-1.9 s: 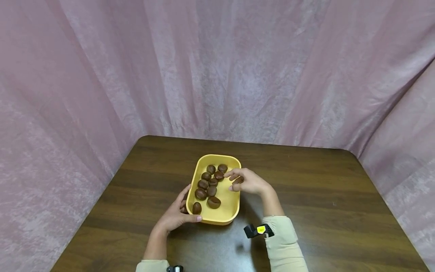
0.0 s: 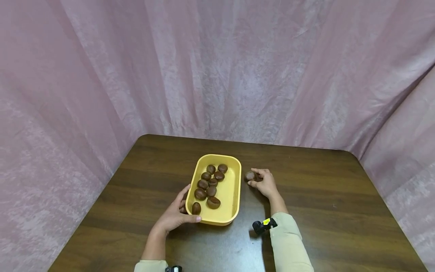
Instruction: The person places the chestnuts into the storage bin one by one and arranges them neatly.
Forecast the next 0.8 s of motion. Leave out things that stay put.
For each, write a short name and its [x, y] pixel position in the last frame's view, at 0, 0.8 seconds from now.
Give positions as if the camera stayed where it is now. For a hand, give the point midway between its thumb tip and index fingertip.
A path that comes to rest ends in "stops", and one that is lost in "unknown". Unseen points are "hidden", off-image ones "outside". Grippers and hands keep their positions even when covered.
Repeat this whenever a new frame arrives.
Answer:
right hand: [248, 175] [247, 184]

